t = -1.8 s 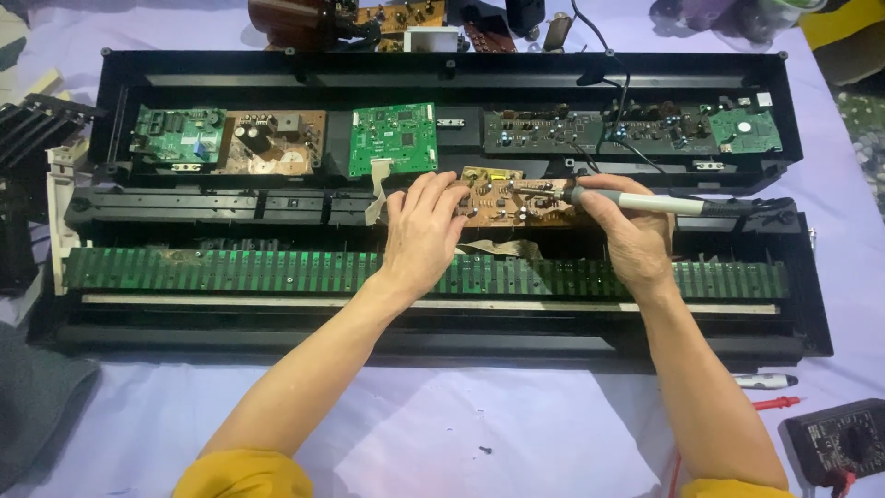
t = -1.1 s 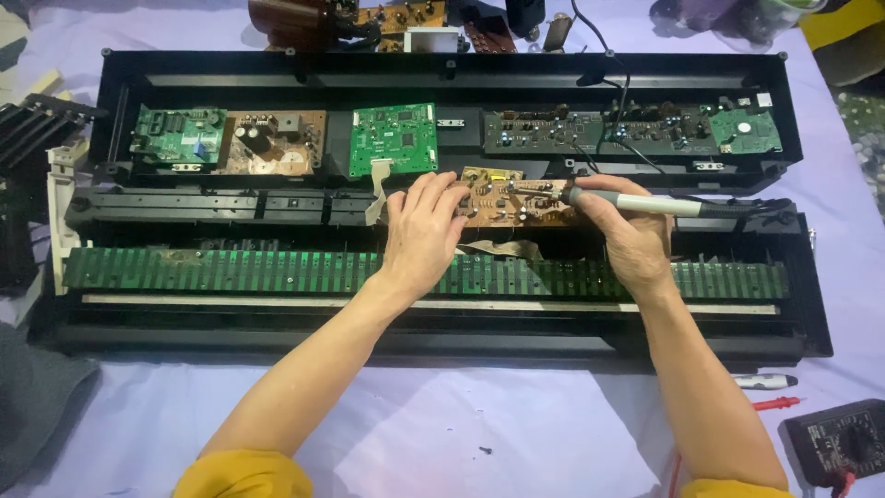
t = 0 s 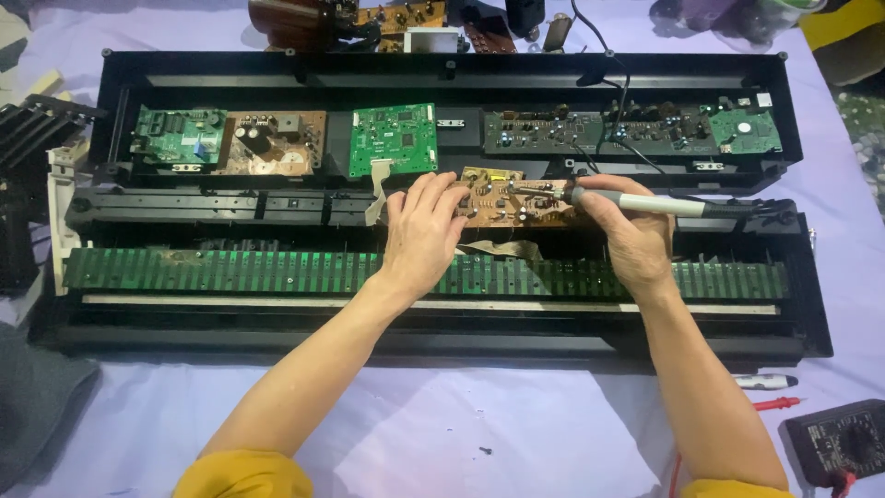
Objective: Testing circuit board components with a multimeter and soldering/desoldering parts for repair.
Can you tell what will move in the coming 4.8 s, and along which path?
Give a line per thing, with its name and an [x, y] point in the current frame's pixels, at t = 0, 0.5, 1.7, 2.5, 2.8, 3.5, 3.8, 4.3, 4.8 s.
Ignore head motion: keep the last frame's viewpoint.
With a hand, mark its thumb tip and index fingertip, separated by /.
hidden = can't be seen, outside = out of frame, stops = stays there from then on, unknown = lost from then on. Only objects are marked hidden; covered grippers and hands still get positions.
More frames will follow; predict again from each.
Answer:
white and grey soldering iron: [633, 202] [639, 200] [698, 196] [696, 196] [689, 197] [698, 195] stops
left hand: [464, 220]/[465, 192] [464, 219]/[465, 191] [488, 235]/[468, 191] stops
right hand: [575, 195]/[576, 181] [579, 192]/[580, 180] [647, 179]/[635, 181] [646, 180]/[635, 185] [634, 181]/[625, 186] [650, 180]/[638, 184] [645, 176]/[632, 183] stops

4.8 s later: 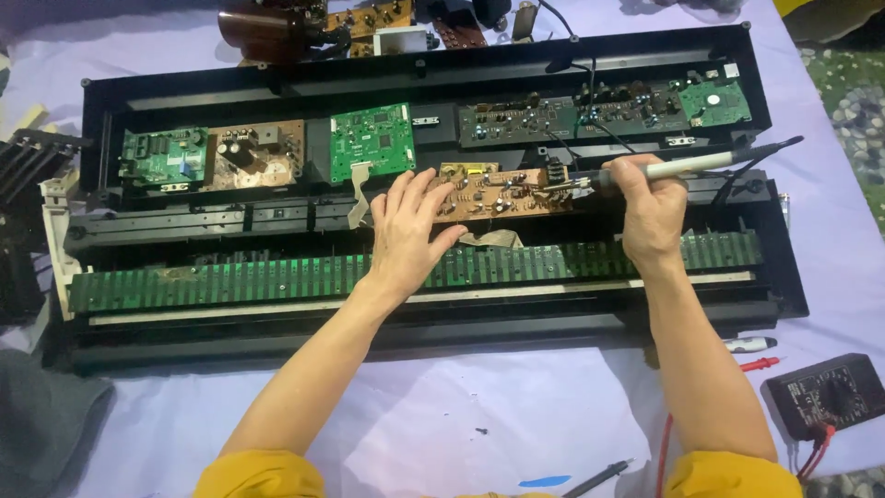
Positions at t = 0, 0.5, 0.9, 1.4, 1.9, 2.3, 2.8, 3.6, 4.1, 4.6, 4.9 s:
white and grey soldering iron: [661, 169] [680, 167] [684, 167] [700, 169] [658, 174] [656, 174] [653, 175] [679, 174] [673, 172] [662, 175] [660, 177]
right hand: [612, 157]/[602, 168] [635, 156]/[624, 167] [641, 155]/[630, 166] [659, 153]/[646, 166] [607, 165]/[600, 168] [606, 164]/[598, 165] [600, 164]/[593, 166] [634, 164]/[620, 173] [630, 166]/[616, 178] [614, 166]/[603, 175] [609, 169]/[599, 175]

